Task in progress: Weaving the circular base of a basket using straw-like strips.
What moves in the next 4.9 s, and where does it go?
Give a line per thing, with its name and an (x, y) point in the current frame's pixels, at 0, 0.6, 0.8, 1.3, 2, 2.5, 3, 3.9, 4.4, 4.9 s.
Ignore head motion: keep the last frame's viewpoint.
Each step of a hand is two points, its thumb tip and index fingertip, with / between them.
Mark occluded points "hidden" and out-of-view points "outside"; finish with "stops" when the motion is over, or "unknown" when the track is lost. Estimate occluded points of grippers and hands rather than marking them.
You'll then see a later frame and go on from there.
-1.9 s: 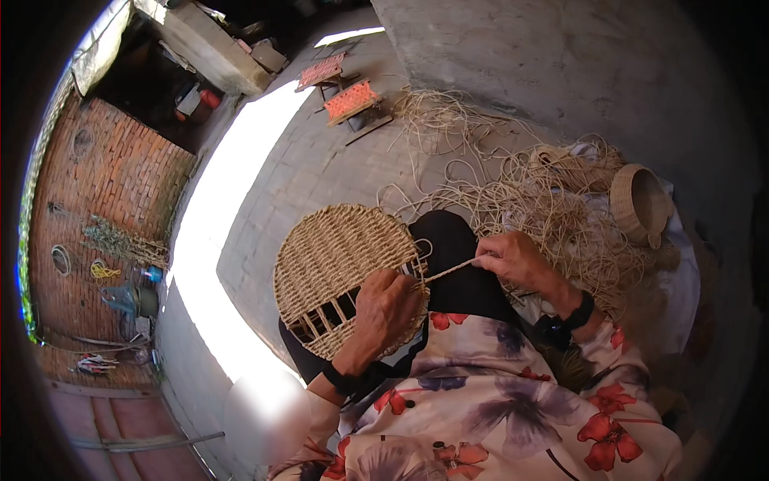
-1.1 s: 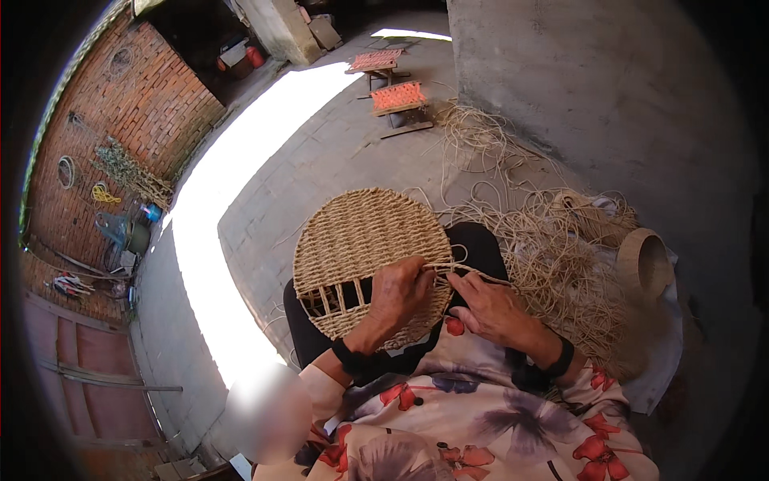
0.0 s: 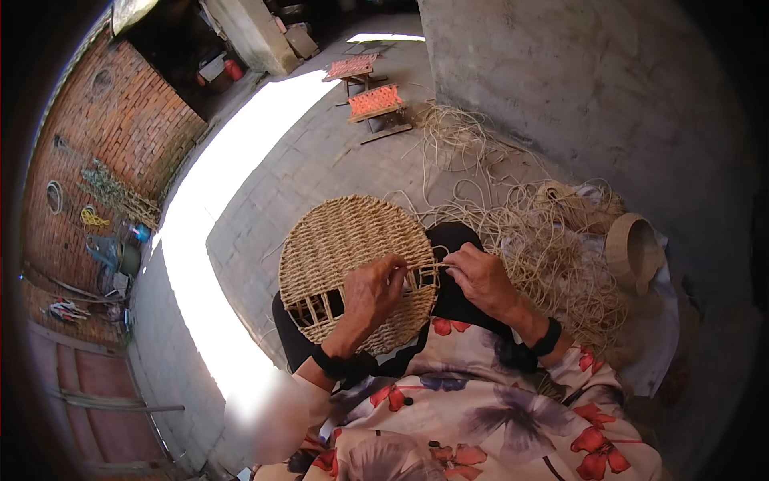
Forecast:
straw weaving strand: (427, 266) (413, 278) (409, 277) (408, 275) (370, 297) (377, 279) (391, 276) (357, 292) (343, 308) (341, 301)
left hand: (402, 271)/(402, 267) (404, 285)/(399, 286) (402, 284)/(399, 281) (371, 285)/(369, 289) (311, 295)/(318, 307) (351, 285)/(357, 275) (374, 297)/(382, 268) (324, 303)/(322, 285) (294, 307)/(295, 308) (303, 325)/(311, 326)
right hand: (448, 273)/(450, 265) (419, 276)/(424, 275) (417, 268)/(423, 265) (435, 248)/(432, 248) (439, 246)/(442, 241) (398, 282)/(393, 276) (406, 278)/(408, 278) (428, 248)/(434, 244) (412, 291)/(400, 286) (420, 288)/(410, 287)

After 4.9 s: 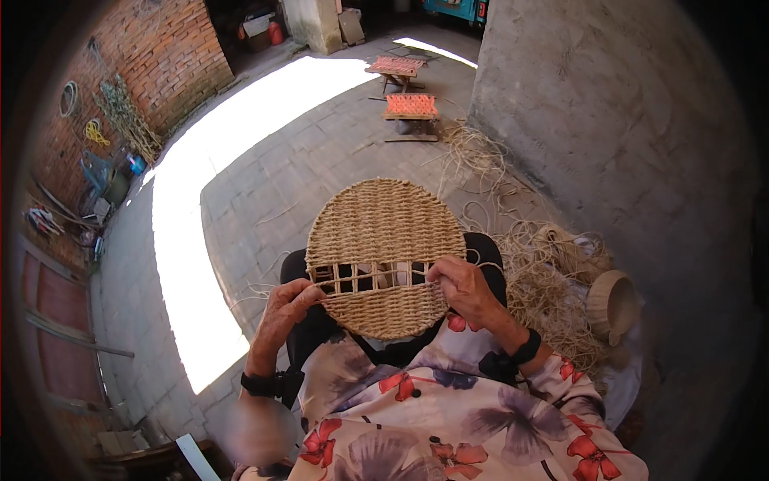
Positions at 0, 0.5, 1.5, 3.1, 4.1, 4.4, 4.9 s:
straw weaving strand: (367, 278) (369, 289) (380, 267) (357, 276) (352, 283) (371, 282) (376, 284)
left hand: (322, 293)/(326, 297) (304, 267)/(311, 279) (364, 276)/(365, 268) (331, 286)/(336, 255) (313, 281)/(318, 271) (352, 289)/(347, 285) (351, 297)/(351, 290)
right hand: (443, 283)/(435, 280) (451, 290)/(440, 285) (399, 266)/(394, 263) (372, 272)/(376, 272) (413, 293)/(410, 284) (400, 289)/(392, 280) (408, 295)/(394, 289)

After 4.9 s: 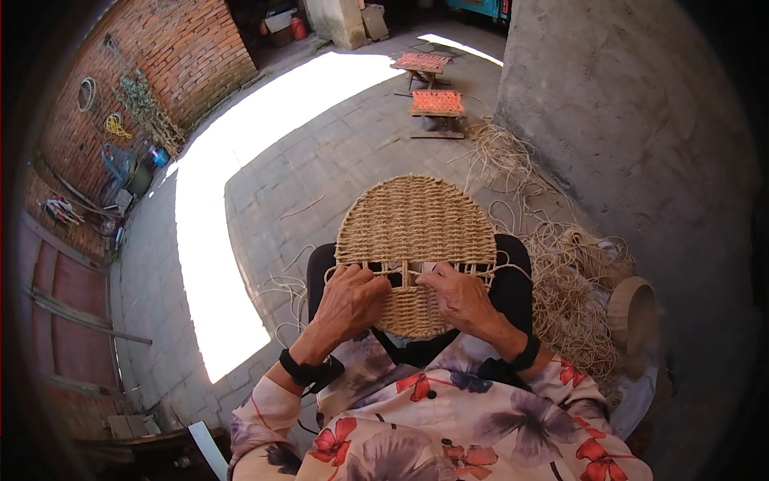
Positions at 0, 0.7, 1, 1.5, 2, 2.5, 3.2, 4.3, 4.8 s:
straw weaving strand: (404, 281) (380, 274) (335, 287) (315, 274) (346, 278) (359, 274) (344, 279) (272, 264) (317, 289)
left hand: (378, 293)/(378, 287) (351, 274)/(334, 277) (311, 286)/(303, 292) (293, 275)/(284, 280) (322, 272)/(310, 283) (337, 275)/(329, 268) (323, 277)/(317, 274) (217, 261)/(216, 273) (296, 273)/(298, 267)
right hand: (435, 294)/(422, 287) (504, 252)/(504, 244) (499, 242)/(497, 245) (498, 243)/(497, 248) (498, 241)/(499, 249) (495, 243)/(495, 249) (496, 244)/(494, 249) stops

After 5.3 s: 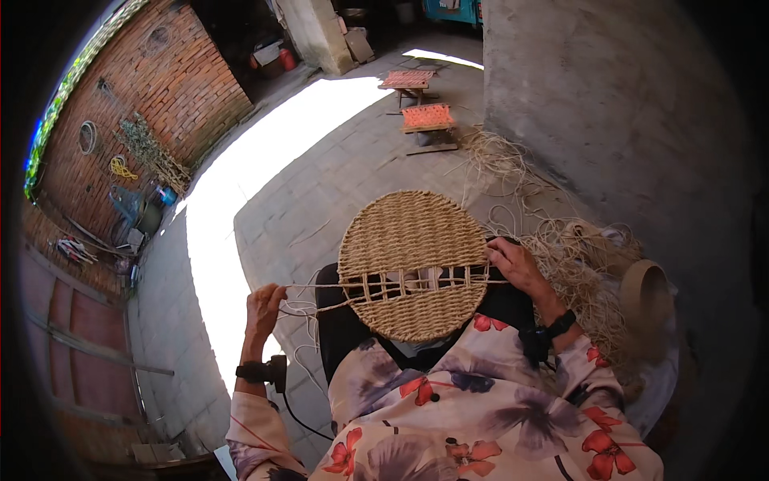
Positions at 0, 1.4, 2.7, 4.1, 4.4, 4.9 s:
round woven basket base: (413, 265) (410, 264) (384, 270) (409, 265) stops
straw weaving strand: (318, 287) (364, 303) (329, 276) (399, 284) (430, 286) (397, 295)
left hand: (281, 287)/(282, 298) (343, 307)/(343, 304) (342, 300)/(346, 291) (331, 309)/(329, 303) (349, 308)/(347, 302) (350, 312)/(350, 308)
right hand: (487, 251)/(489, 248) (405, 302)/(389, 296) (332, 282)/(344, 287) (483, 256)/(484, 251) (613, 241)/(615, 232) (447, 294)/(452, 289)

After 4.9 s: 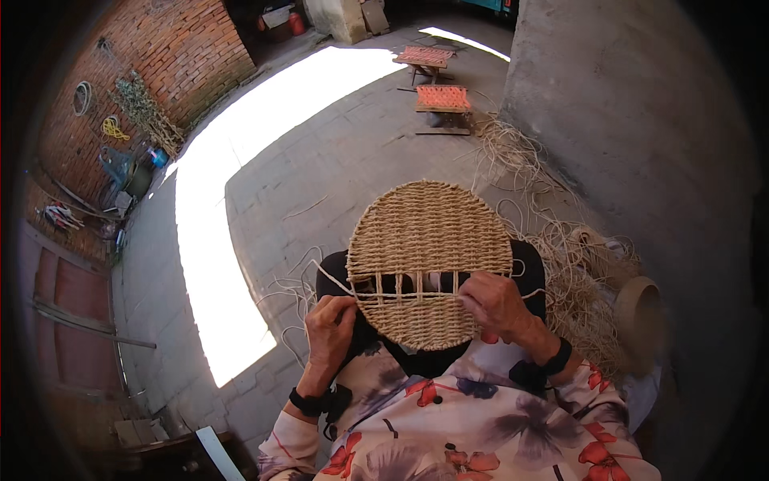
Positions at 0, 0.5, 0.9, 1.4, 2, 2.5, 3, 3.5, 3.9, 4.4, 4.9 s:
straw weaving strand: (408, 295) (503, 323) (383, 297) (399, 297) (398, 285) (418, 181) (364, 278) (354, 289) (366, 288) (383, 277) (407, 276)
left hand: (355, 308)/(355, 303) (346, 306)/(345, 300) (348, 305)/(348, 300) (351, 302)/(357, 302) (372, 302)/(364, 293) (353, 289)/(348, 292) (356, 294)/(350, 293) (356, 297)/(347, 282) (363, 301)/(350, 288) (362, 301)/(362, 291) (388, 295)/(381, 298)
right hand: (462, 299)/(469, 295) (625, 295)/(626, 294) (402, 315)/(411, 303) (447, 296)/(446, 293) (426, 281)/(427, 275) (473, 107)/(460, 74) (393, 276)/(384, 270) (371, 295)/(358, 280) (383, 274)/(385, 271) (411, 286)/(404, 283) (441, 263)/(434, 269)

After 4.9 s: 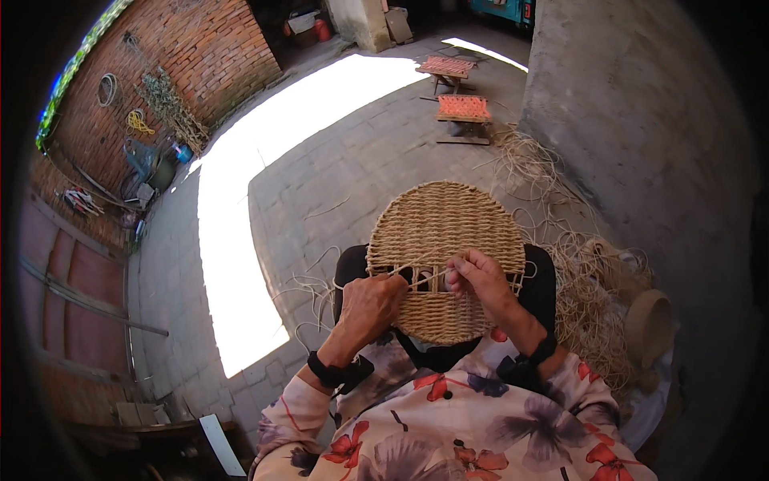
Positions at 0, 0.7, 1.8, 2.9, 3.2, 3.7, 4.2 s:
straw weaving strand: (423, 272) (398, 265) (462, 271) (436, 273) (458, 271) (488, 276) (473, 274)
left hand: (404, 289)/(397, 292) (361, 277)/(376, 267) (428, 291)/(427, 285) (430, 289)/(434, 286) (430, 288)/(433, 284) (479, 282)/(478, 275) (457, 279)/(460, 276)
right hand: (456, 260)/(448, 266) (411, 276)/(411, 279) (501, 270)/(492, 278) (442, 281)/(446, 269) (483, 271)/(488, 259) (496, 278)/(498, 276) (481, 274)/(488, 267)

